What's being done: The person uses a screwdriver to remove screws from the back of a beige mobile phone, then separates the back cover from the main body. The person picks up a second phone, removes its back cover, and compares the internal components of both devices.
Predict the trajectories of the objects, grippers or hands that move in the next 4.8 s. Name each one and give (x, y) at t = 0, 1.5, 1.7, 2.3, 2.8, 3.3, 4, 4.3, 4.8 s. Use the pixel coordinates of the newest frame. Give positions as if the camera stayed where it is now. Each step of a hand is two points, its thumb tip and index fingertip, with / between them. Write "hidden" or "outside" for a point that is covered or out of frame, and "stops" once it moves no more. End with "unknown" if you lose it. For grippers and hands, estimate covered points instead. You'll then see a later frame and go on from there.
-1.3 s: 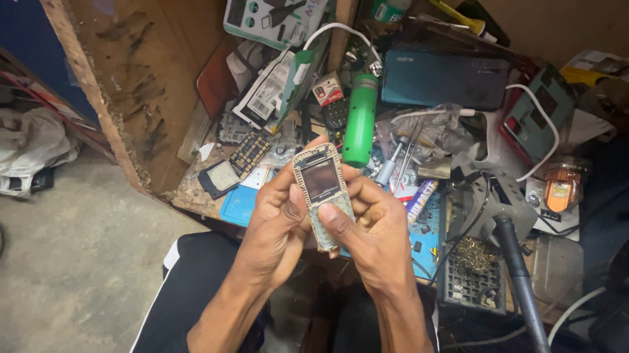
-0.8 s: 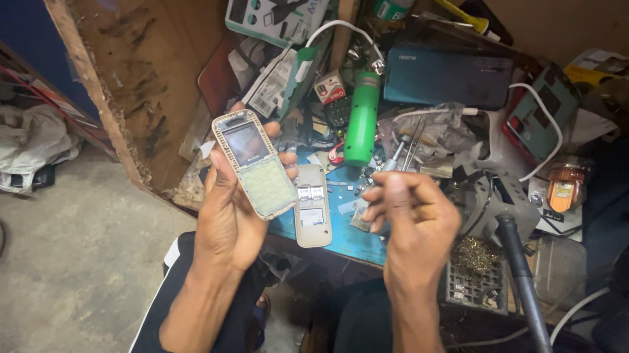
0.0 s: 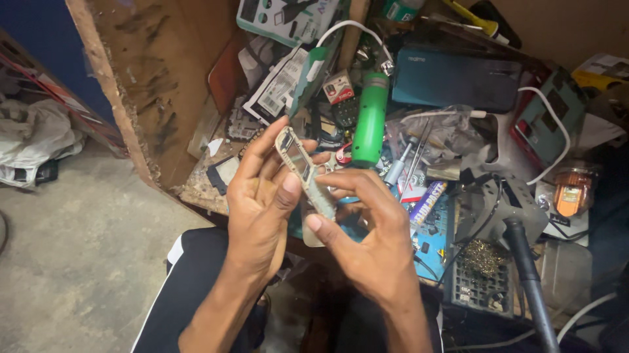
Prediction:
beige phone front housing with screen window and keypad membrane: (306, 175) (246, 156) (246, 158) (250, 158) (249, 158) (272, 165) (265, 183) (260, 184) (270, 188)
beige phone back housing with cutouts: (312, 218) (313, 203) (312, 203) (315, 200) (338, 190) (359, 185) (363, 188) (366, 191) (347, 190)
left hand: (297, 179)/(284, 121) (221, 158)/(239, 123) (224, 158)/(240, 126) (228, 161)/(247, 128) (225, 159)/(248, 129) (256, 163)/(278, 135) (262, 166)/(280, 159) (259, 170)/(270, 158) (268, 172)/(272, 153)
right hand: (308, 219)/(320, 179) (299, 208)/(321, 174) (292, 214)/(320, 174) (304, 207)/(331, 169) (329, 195)/(356, 168) (385, 179)/(363, 155) (381, 182)/(364, 162) (372, 183)/(369, 166) (350, 185)/(352, 161)

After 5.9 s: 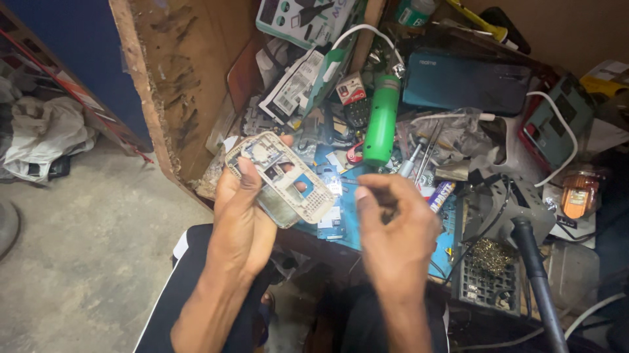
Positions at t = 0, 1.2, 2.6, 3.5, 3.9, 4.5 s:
beige phone front housing with screen window and keypad membrane: (268, 193) (265, 195) (291, 201) (299, 209) stops
beige phone back housing with cutouts: (286, 177) (285, 184) (314, 192) (320, 199) (319, 202) (323, 200)
blue phone circuit board with white display backing: (332, 203) (365, 189) (350, 188) (335, 192) stops
left hand: (243, 157)/(277, 140) (241, 156)/(265, 137) (289, 170)/(298, 140) (298, 178)/(309, 145) (296, 178)/(309, 145) (291, 179)/(304, 143)
right hand: (361, 191)/(364, 179) (369, 187)/(370, 158) (345, 215)/(352, 161) (320, 214)/(335, 167) (315, 219)/(336, 168) (317, 206)/(333, 166)

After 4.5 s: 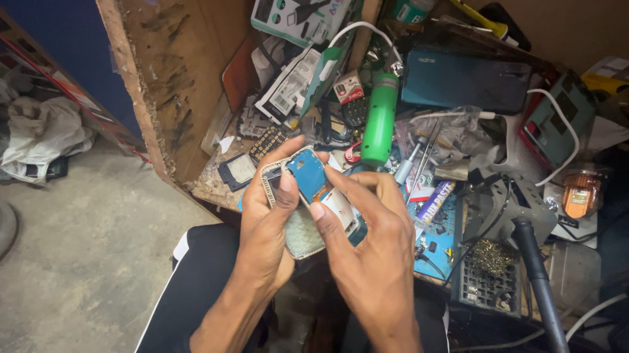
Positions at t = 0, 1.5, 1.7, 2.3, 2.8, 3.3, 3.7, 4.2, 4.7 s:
beige phone front housing with screen window and keypad membrane: (294, 210) (283, 206) (281, 201) (281, 202) (286, 203) (286, 203) (283, 207) (291, 210) (289, 206)
beige phone back housing with cutouts: (319, 200) (302, 196) (302, 194) (301, 194) (306, 189) (302, 191) (307, 192) (316, 200) (313, 195)
blue phone circuit board with white display backing: (325, 194) (308, 179) (308, 176) (306, 177) (310, 181) (315, 177) (355, 164) (349, 180) (335, 175)
left hand: (286, 179)/(300, 142) (263, 166)/(283, 131) (261, 167)/(277, 131) (264, 166)/(279, 131) (276, 175)/(287, 134) (279, 172)/(286, 134) (266, 161)/(291, 135) (279, 166)/(305, 140) (281, 170)/(297, 133)
right hand: (313, 207)/(328, 165) (352, 205)/(349, 178) (332, 221)/(345, 178) (333, 215)/(345, 179) (334, 205)/(344, 195) (351, 205)/(343, 188) (401, 186)/(396, 169) (398, 185)/(398, 170) (385, 190)/(383, 173)

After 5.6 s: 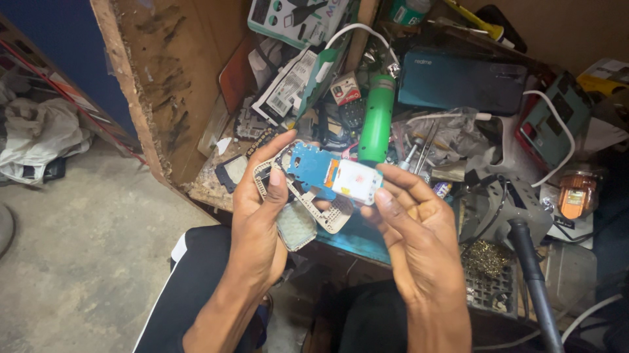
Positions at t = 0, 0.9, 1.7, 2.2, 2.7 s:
beige phone front housing with screen window and keypad membrane: (286, 207) (307, 230) (285, 208) stops
beige phone back housing with cutouts: (310, 197) (334, 224) (310, 199) (305, 183) (301, 194)
blue phone circuit board with white display backing: (333, 174) (374, 185) (332, 178) (331, 171) (309, 176)
left hand: (276, 169)/(293, 136) (311, 179)/(341, 166) (267, 163)/(292, 136) (264, 164)/(280, 129) (267, 169)/(280, 130)
right hand: (380, 194)/(381, 168) (422, 184)/(426, 164) (359, 209)/(370, 162) (348, 210)/(360, 173) (327, 216)/(346, 178)

